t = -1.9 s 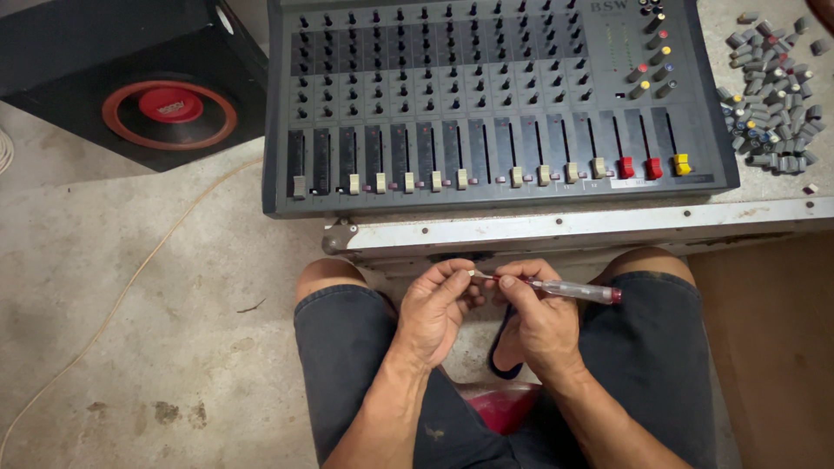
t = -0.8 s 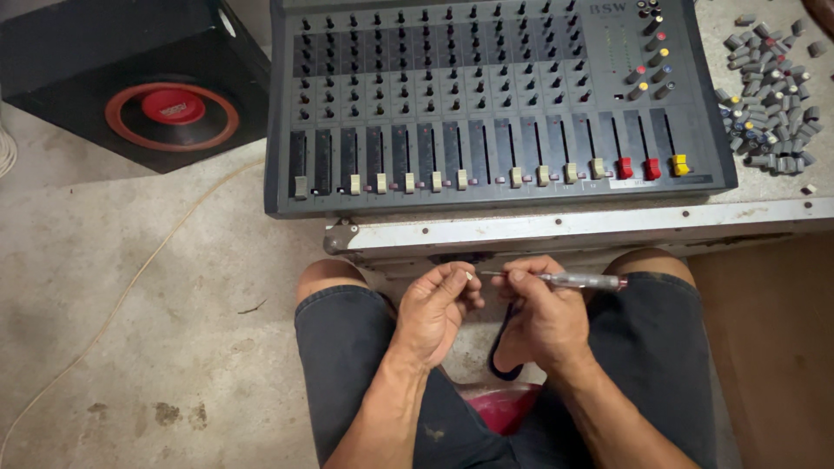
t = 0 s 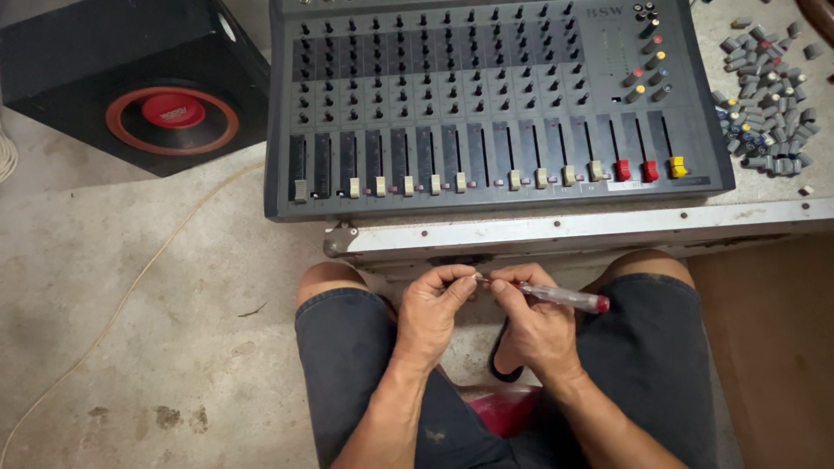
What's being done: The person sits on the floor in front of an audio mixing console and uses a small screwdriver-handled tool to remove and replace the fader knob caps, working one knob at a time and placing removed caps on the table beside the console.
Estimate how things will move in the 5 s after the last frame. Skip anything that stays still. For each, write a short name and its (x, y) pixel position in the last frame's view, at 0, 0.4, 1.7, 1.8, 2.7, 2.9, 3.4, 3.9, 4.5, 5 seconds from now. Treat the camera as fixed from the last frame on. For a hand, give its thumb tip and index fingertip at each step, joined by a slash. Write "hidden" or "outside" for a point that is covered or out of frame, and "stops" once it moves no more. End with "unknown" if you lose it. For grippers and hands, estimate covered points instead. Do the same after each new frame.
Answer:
clear screwdriver with red cap: (550, 294) (565, 276) (597, 287) (613, 292) (635, 313) (637, 315) (635, 310) (633, 309) (631, 317) (615, 323)
small white button cap: (474, 276) (473, 274) (502, 259) (511, 258) (529, 271) (531, 271) (529, 273) (520, 279) (523, 279) (516, 274)
left hand: (471, 282)/(473, 273) (462, 280)/(464, 268) (494, 267)/(496, 253) (505, 265)/(506, 252) (522, 278)/(528, 262) (523, 278)/(529, 261) (526, 277)/(533, 263) (518, 282)/(525, 272) (521, 280)/(527, 270) (510, 273)/(521, 267)
right hand: (501, 286)/(497, 280) (530, 274)/(521, 268) (551, 271)/(545, 258) (561, 274)/(561, 257) (564, 293)/(566, 276) (564, 294)/(566, 279) (558, 293)/(562, 280) (554, 294)/(558, 279) (552, 296)/(555, 285) (541, 298)/(543, 285)

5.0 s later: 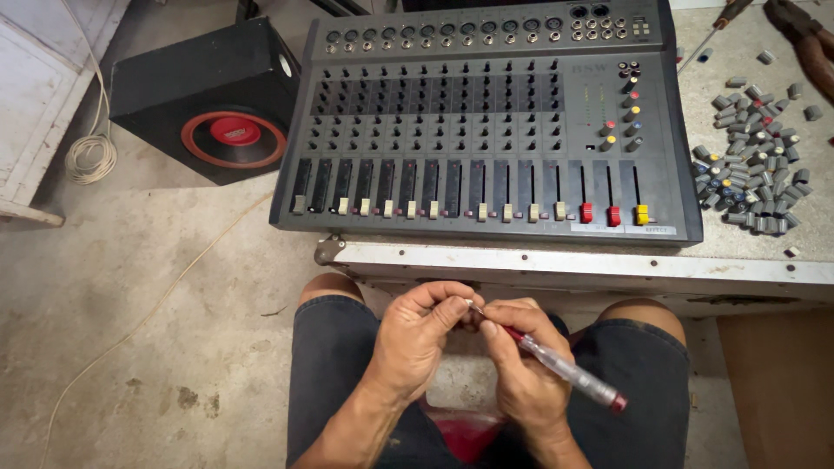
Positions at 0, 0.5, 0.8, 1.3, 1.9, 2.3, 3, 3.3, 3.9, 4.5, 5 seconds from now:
clear screwdriver with red cap: (554, 361) (579, 346) (574, 368) (562, 353) (482, 273) (483, 277) (448, 254) (429, 233) (430, 233) (430, 235) (458, 239)
small white button cap: (468, 302) (472, 296) (469, 298) (462, 288) (329, 206) hidden hidden hidden hidden hidden hidden
left hand: (462, 300)/(473, 296) (459, 297)/(465, 290) (454, 297)/(464, 290) (447, 289)/(456, 279) (325, 208)/(323, 202) (334, 202)/(332, 196) (334, 211)/(334, 201) (331, 216)/(331, 204) (340, 226)/(334, 203) (346, 229)/(332, 206) (367, 245)/(352, 207)
right hand: (489, 328)/(491, 316) (526, 322)/(529, 308) (512, 333)/(519, 318) (502, 321)/(510, 307) (423, 250)/(428, 240) (429, 257)/(432, 247) (401, 235)/(401, 225) (384, 218)/(382, 208) (385, 220)/(383, 210) (386, 219)/(383, 210) (416, 218)/(413, 208)

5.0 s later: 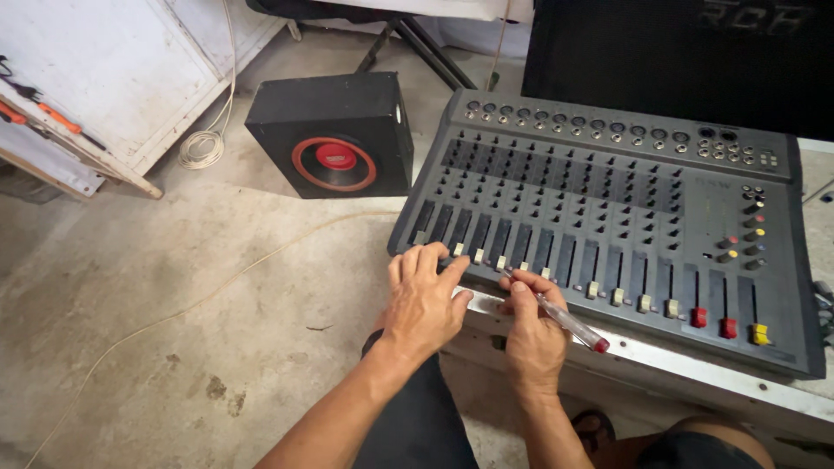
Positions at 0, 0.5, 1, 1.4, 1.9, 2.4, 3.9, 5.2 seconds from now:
clear screwdriver with red cap: (558, 314) (575, 324) (648, 383) (809, 457) outside outside (525, 388) (555, 397)
small white button cap: hidden hidden outside hidden hidden hidden hidden (493, 320)
left hand: (469, 296)/(467, 258) (464, 293)/(455, 261) (571, 362)/(581, 328) (722, 408)/(771, 353) outside outside (490, 331)/(514, 335) (488, 323)/(492, 311)
right hand: (520, 284)/(516, 274) (537, 292)/(536, 282) (609, 335)/(610, 326) (796, 397)/(798, 384) outside outside (502, 350)/(511, 339) (513, 357)/(520, 338)

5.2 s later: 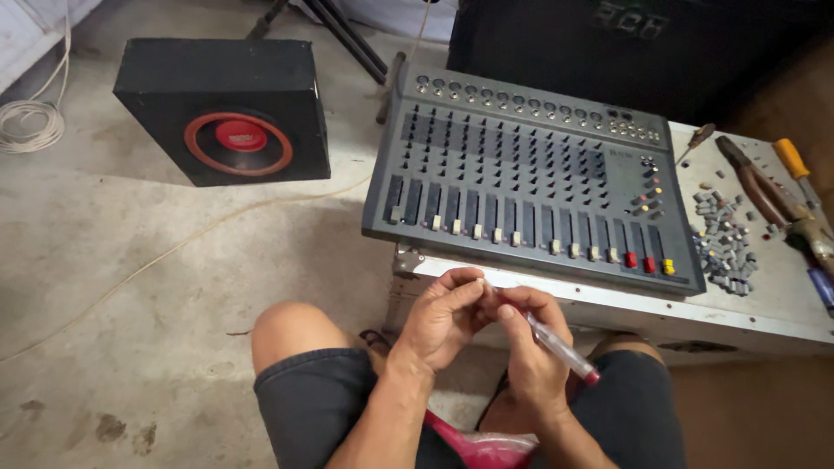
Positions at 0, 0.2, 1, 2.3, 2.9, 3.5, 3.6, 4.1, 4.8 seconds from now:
clear screwdriver with red cap: (547, 337) (558, 345) (527, 341) (543, 364) (538, 362) (556, 347) (556, 345) (552, 363) (559, 358)
small white button cap: (481, 281) (485, 285) (467, 276) (469, 292) (464, 293) (475, 287) (474, 287) (443, 274) (463, 286)
left hand: (475, 285)/(477, 274) (476, 290)/(482, 282) (456, 284)/(460, 272) (457, 293)/(471, 285) (451, 288)/(467, 293) (465, 291)/(477, 282) (465, 292)/(478, 286) (433, 276)/(448, 278) (452, 286)/(466, 285)
right hand: (506, 311)/(508, 294) (535, 318)/(518, 303) (492, 323)/(493, 302) (505, 339)/(508, 315) (497, 336)/(498, 319) (519, 321)/(511, 306) (520, 317)/(507, 304) (515, 338)/(503, 313) (509, 328)/(508, 316)

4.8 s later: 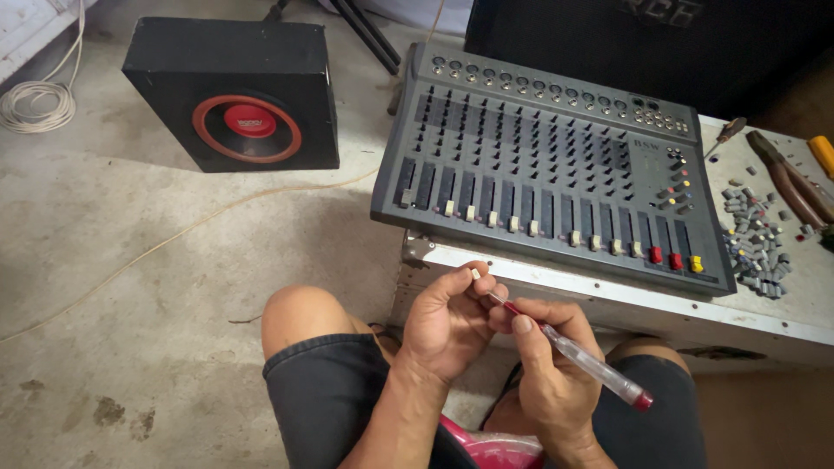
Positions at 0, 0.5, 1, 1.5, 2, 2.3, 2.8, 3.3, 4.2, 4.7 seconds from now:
clear screwdriver with red cap: (577, 354) (569, 356) (556, 361) (560, 357) (560, 356) (567, 357) (568, 367) (558, 375) (564, 358) (550, 356)
small white button cap: (474, 274) (485, 280) (481, 280) (482, 280) (485, 281) (490, 281) (495, 282) (476, 271) (491, 274) (490, 274)
left hand: (463, 273)/(478, 272) (473, 279)/(488, 276) (470, 278)/(486, 277) (473, 274)/(489, 275) (475, 276)/(489, 276) (480, 278)/(497, 277) (486, 279)/(502, 287) (468, 265)/(481, 273) (476, 270)/(495, 280) (477, 269)/(494, 280)
right hand: (523, 320)/(522, 308) (516, 320)/(518, 307) (502, 322)/(504, 311) (504, 319)/(509, 307) (506, 320)/(509, 307) (511, 319)/(514, 307) (523, 319)/(514, 307) (513, 330)/(517, 310) (513, 319)/(519, 303) (508, 318)/(511, 302)

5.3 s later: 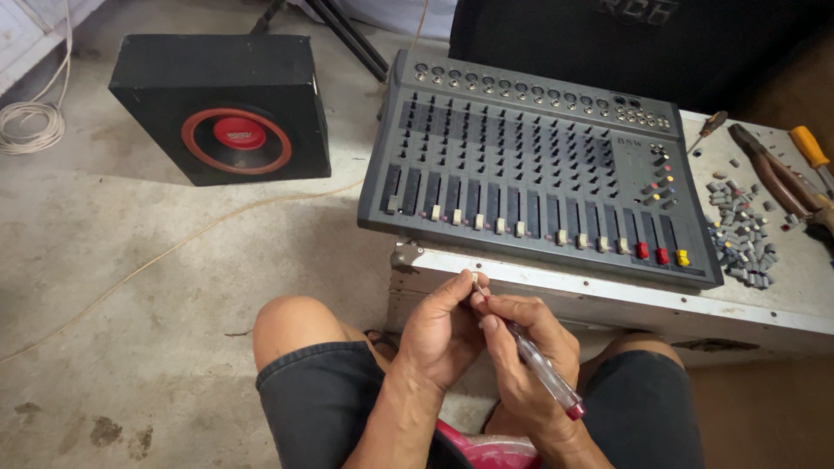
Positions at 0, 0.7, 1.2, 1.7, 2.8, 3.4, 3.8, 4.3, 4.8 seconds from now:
clear screwdriver with red cap: (536, 360) (527, 365) (550, 354) (552, 359) (553, 357) (545, 354) (545, 347) (561, 347) (562, 348)
right hand: (489, 318)/(492, 304) (487, 322)/(492, 305) (513, 319)/(515, 300) (511, 321)/(511, 306) (508, 320)/(508, 309) (499, 317)/(502, 305) (498, 314)/(497, 306) (517, 314)/(512, 306) (516, 315)/(514, 306)

